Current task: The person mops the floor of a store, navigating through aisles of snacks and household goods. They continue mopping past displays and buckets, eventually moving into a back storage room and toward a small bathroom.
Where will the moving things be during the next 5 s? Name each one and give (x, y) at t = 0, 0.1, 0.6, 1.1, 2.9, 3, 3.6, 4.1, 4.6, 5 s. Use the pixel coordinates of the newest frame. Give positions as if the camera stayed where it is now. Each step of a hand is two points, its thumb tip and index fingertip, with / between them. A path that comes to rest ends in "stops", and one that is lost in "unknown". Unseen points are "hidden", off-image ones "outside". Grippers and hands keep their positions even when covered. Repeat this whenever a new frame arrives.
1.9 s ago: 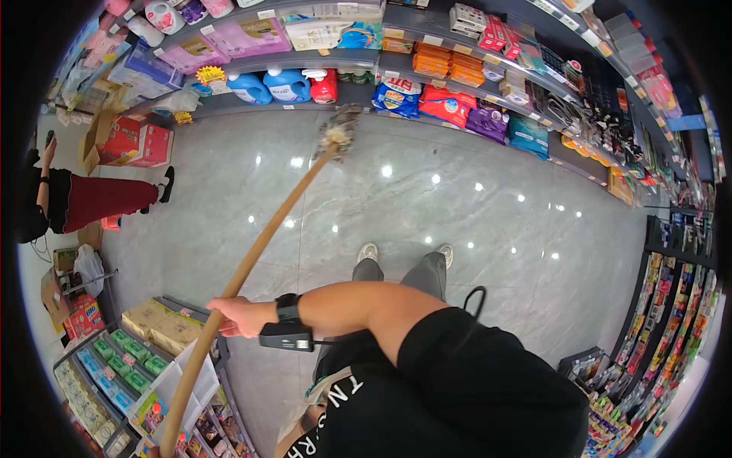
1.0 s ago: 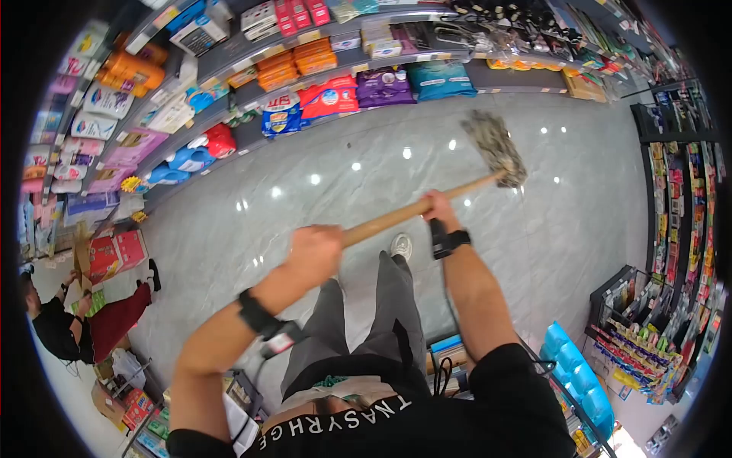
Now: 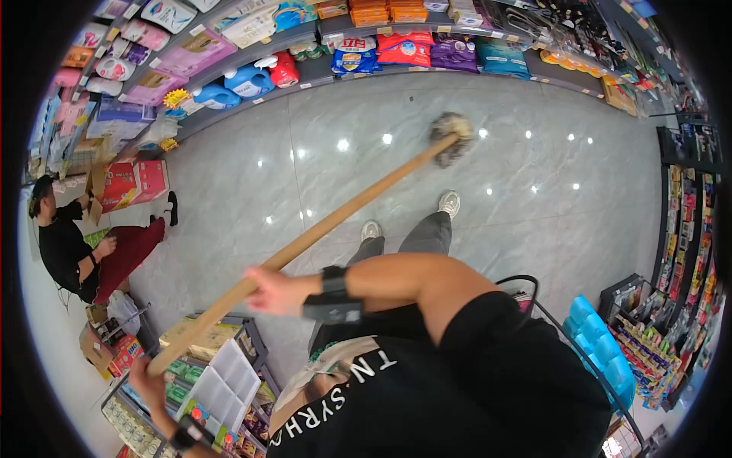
wooden-handled string mop: (320, 229) (285, 248) (267, 236) (491, 150) (625, 114) (628, 117) (626, 122) (592, 103) (641, 147) (687, 172)
left hand: (155, 367)/(150, 368) (143, 407)/(140, 409) (165, 389)/(161, 392) (383, 178)/(385, 173) (622, 105)/(622, 98) (625, 108)/(625, 101) (604, 64)/(603, 56) (633, 36)/(630, 26) (650, 110)/(651, 104) unknown
right hand: (246, 272)/(248, 279) (212, 306)/(217, 311) (228, 266)/(232, 271) (442, 141)/(440, 147) (601, 110)/(598, 112) (605, 113)/(602, 117) (616, 99)/(613, 103) (585, 70)/(584, 77) (619, 129)/(617, 132) (678, 150)/(675, 152)

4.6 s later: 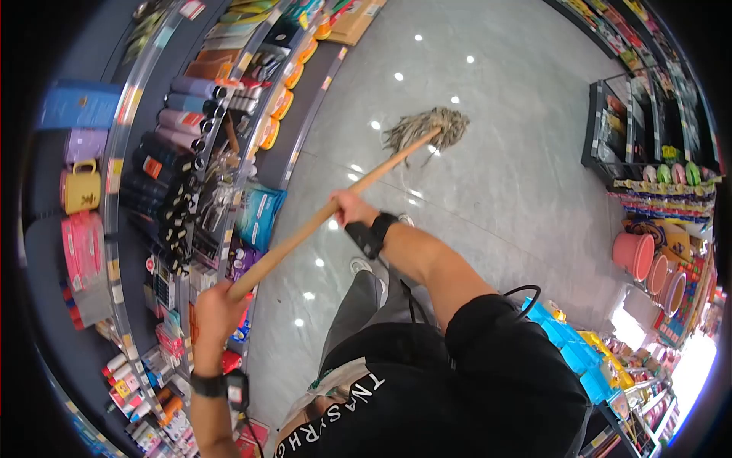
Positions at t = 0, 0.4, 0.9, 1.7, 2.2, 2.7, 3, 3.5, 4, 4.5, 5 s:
wooden-handled string mop: (359, 185) (443, 94) (485, 115) (469, 351) (483, 345) (489, 222) (459, 69) outside (463, 46) (431, 203) (431, 43)
left hand: (246, 303)/(233, 297) (162, 243)/(142, 200) unknown
right hand: (329, 200)/(334, 205) (375, 90)/(380, 105) (393, 17)/(347, 27) (467, 314)/(461, 312) (473, 327)/(468, 324) (453, 194)/(455, 197) (406, 33)/(410, 38) outside outside (428, 196)/(423, 195) (403, 32)/(395, 32)

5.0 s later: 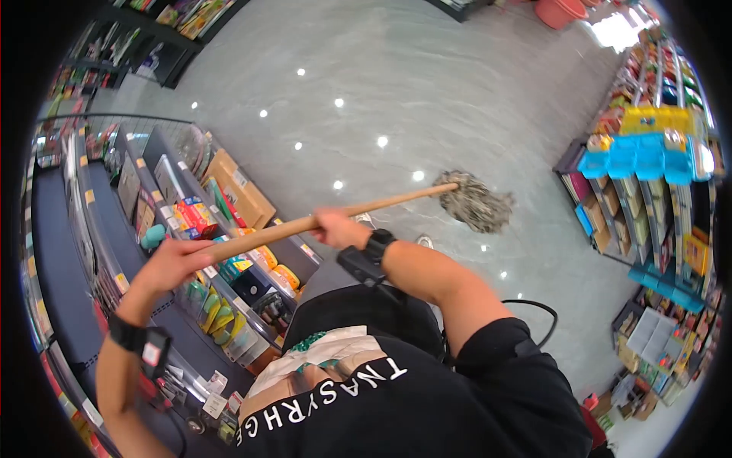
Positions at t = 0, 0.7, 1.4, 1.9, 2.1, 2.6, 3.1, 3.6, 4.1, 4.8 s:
wooden-handled string mop: (352, 211) (185, 132) (506, 123) (542, 130) (572, 112) (607, 50) (633, 41) (643, 34) (645, 25) (632, 12)
left hand: (212, 259)/(217, 249) (39, 294)/(34, 265) unknown
right hand: (314, 213)/(312, 220) (146, 155)/(145, 166) (409, 66)/(396, 80) (490, 99)/(483, 100) (515, 80)/(509, 81) (575, 44)/(575, 47) (614, 38)/(614, 40) (628, 29)/(627, 29) (633, 22)/(633, 23) (624, 12)/(624, 13)

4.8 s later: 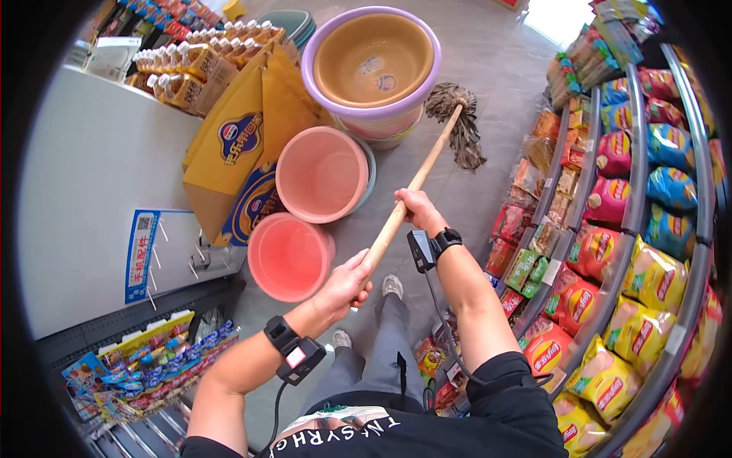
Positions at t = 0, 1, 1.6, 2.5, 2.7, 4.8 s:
wooden-handled string mop: (416, 183) (260, 406) (215, 452) (210, 417) (211, 420) outside
left hand: (370, 265)/(372, 257) outside outside outside/(211, 454) outside/(213, 454) outside
right hand: (398, 191)/(399, 195) (284, 412)/(283, 406) (225, 457)/outside (232, 400)/(231, 397) (230, 402)/(230, 400) outside

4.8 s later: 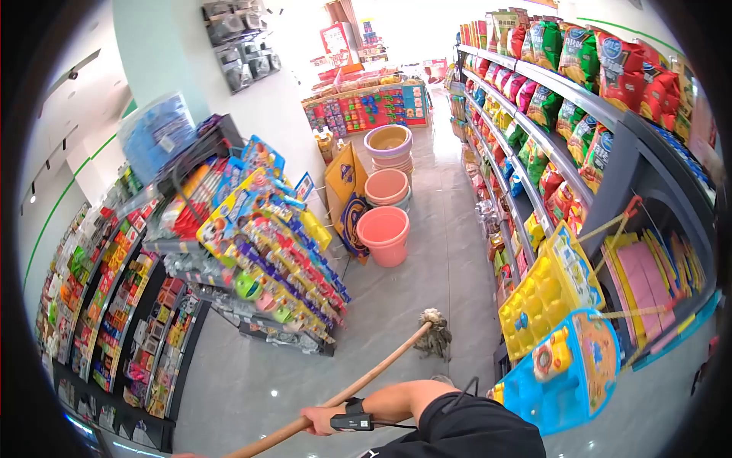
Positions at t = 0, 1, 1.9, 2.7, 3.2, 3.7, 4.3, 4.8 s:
wooden-handled string mop: (352, 389) (436, 267) (365, 407) outside (393, 367) (412, 386) outside outside
left hand: outside/(217, 452) (390, 282)/(393, 290) outside unknown
right hand: (310, 403)/(312, 413) (423, 288)/(427, 292) (360, 446)/(366, 449) outside (395, 389)/(392, 383) (419, 392)/(421, 391) outside outside

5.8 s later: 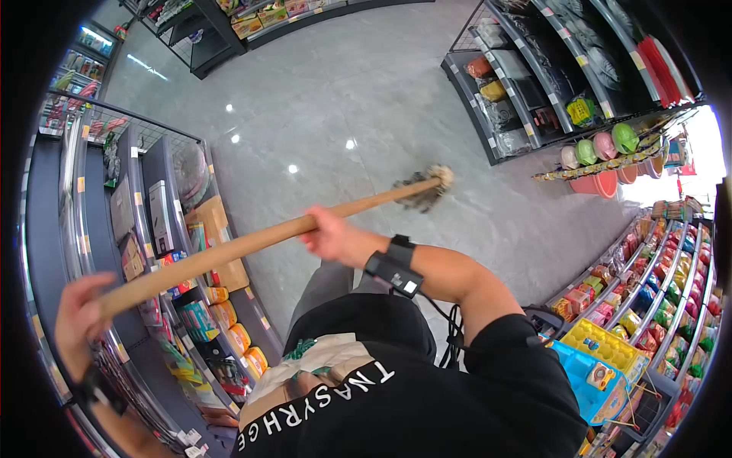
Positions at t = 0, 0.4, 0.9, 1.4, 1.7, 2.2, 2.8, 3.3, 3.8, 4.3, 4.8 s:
wooden-handled string mop: (337, 213) (374, 215) (220, 183) (202, 153) (268, 135) (425, 157) (359, 58) (246, 47) (247, 45) (349, 57) outside
left hand: (98, 313)/(109, 287) (258, 272)/(272, 250) (123, 290)/(128, 264) unknown
right hand: (305, 210)/(305, 222) (354, 229)/(359, 226) (208, 198)/(207, 206) (158, 175)/(156, 188) (242, 131)/(238, 142) (403, 172)/(411, 172) (318, 85)/(323, 83) (213, 81)/(214, 88) (211, 80)/(207, 89) (346, 75)/(344, 81) (344, 13)/(344, 14)

